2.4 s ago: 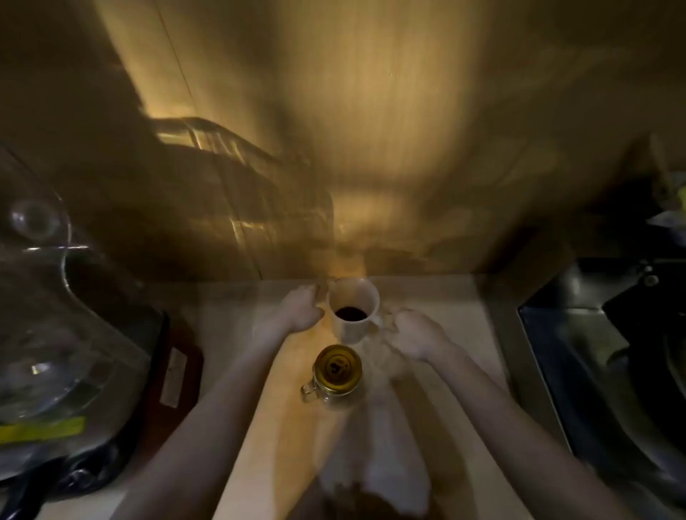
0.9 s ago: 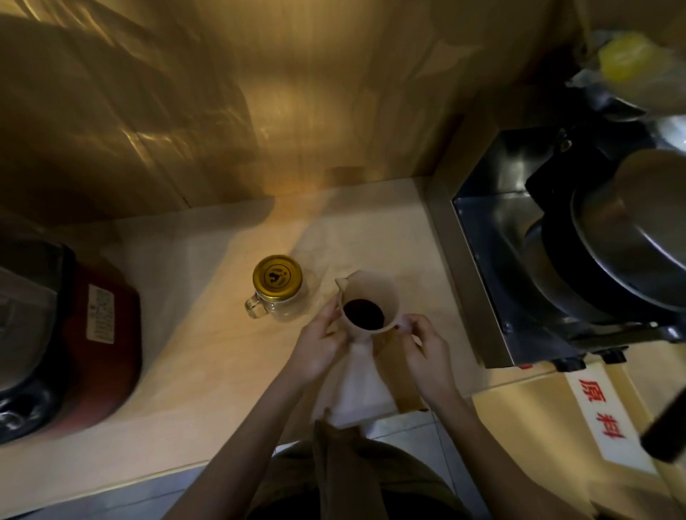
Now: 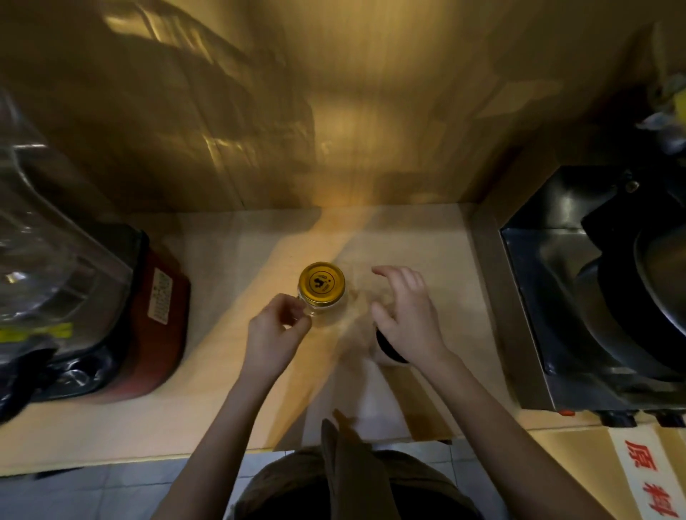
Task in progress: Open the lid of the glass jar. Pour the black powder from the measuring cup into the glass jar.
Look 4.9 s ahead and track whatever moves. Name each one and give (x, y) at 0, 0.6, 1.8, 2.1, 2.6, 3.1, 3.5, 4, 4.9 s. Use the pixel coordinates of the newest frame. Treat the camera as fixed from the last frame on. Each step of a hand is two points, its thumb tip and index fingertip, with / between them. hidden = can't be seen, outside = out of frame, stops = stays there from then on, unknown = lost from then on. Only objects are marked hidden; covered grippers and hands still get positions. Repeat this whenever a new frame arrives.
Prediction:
translucent plastic measuring cup: (390, 341) (390, 341) (390, 341) (390, 341) (390, 341) (400, 339) (399, 312) (408, 279) (426, 110)
glass jar with handle: (324, 301) (313, 298) (324, 291) (325, 290) (326, 292) (325, 296) (323, 296) (325, 286) (326, 210)
gold metal jar lid: (322, 283) (316, 282) (349, 259) stops
left hand: (310, 317)/(305, 306) (327, 312)/(308, 269) (323, 310)/(310, 267) (324, 310)/(311, 266) (325, 312)/(311, 268) (326, 310)/(308, 269) (289, 298)/(303, 311) (298, 278)/(300, 298) (304, 153)/(305, 189)
right hand: (372, 298)/(372, 270) (302, 299)/(315, 258) (349, 282)/(354, 240) (348, 280)/(356, 242) (437, 301)/(427, 305) (435, 349)/(421, 363) (437, 312)/(424, 332) (451, 269)/(440, 286) (447, 22)/(476, 72)

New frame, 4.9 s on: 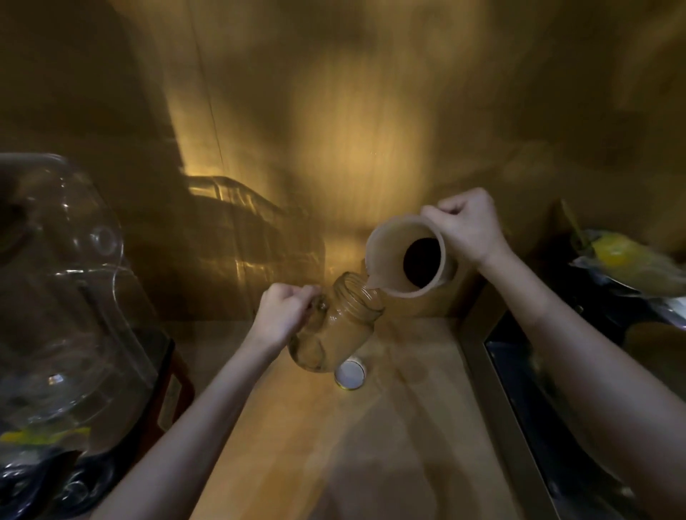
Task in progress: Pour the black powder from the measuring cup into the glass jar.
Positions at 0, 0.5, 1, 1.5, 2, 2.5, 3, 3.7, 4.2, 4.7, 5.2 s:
translucent plastic measuring cup: (409, 257) (397, 225) (387, 221) (379, 218) (377, 216) (377, 207) (377, 212) (373, 206) (368, 210) (363, 208) (361, 205)
glass jar with handle: (337, 325) (349, 299) (350, 295) (346, 293) stops
left hand: (322, 282)/(320, 307) (327, 252)/(322, 283) (323, 254)/(320, 287) (317, 253)/(315, 285) (321, 252)/(321, 284) (320, 247)/(320, 277) (322, 246)/(322, 277) (321, 248)/(321, 274) (319, 254)/(320, 280) (314, 253)/(313, 280) (316, 253)/(315, 277)
right hand: (418, 209)/(440, 237) (401, 174)/(439, 181) (386, 165)/(420, 181) (373, 165)/(407, 180) (367, 167)/(398, 182) (367, 155)/(401, 174) (367, 155)/(398, 173) (361, 153)/(390, 174) (357, 159)/(386, 181) (351, 165)/(380, 183) (349, 167)/(377, 185)

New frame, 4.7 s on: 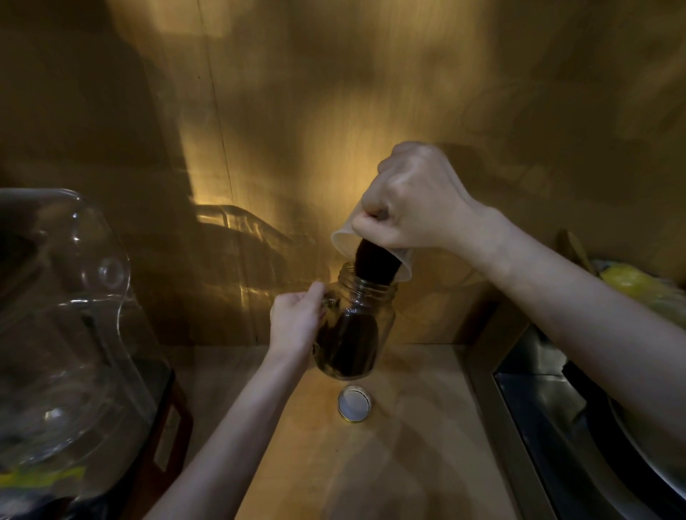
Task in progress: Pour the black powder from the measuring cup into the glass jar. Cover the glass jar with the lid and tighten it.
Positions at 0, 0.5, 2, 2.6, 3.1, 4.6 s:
translucent plastic measuring cup: (374, 242) (371, 239) (379, 294) (394, 386) (401, 407) (400, 402)
glass jar with handle: (355, 323) (356, 323) (346, 359) (332, 445) (332, 454) (321, 459)
left hand: (323, 285)/(322, 315) (325, 285)/(324, 311) (318, 324)/(319, 350) (304, 427)/(302, 446) (304, 437)/(305, 460) (287, 441)/(302, 470)
right hand: (363, 201)/(392, 219) (361, 203)/(389, 222) (399, 247)/(417, 278) (422, 380)/(425, 393) (434, 406)/(430, 429) (335, 405)/(355, 380)

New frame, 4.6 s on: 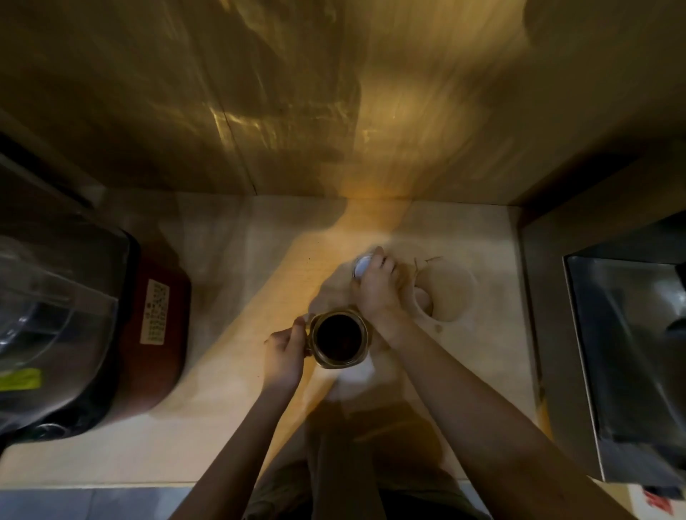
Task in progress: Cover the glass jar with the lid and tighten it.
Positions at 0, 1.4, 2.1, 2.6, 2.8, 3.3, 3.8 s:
glass jar with handle: (339, 339) (338, 347) (338, 352) (335, 356) (336, 358) (335, 360) (335, 352)
gold metal jar lid: (367, 267) (338, 347) stops
left hand: (298, 318)/(317, 349) (310, 346)/(315, 349) (310, 352)/(319, 347) (307, 356)/(319, 350) (309, 354)/(319, 354) (312, 355)/(321, 348) (310, 340)/(315, 343)
right hand: (355, 274)/(381, 246) (322, 380)/(352, 292) (348, 345)/(374, 324) (348, 366)/(346, 298) (361, 343)/(357, 301) (343, 366)/(320, 300) (334, 369)/(330, 300)

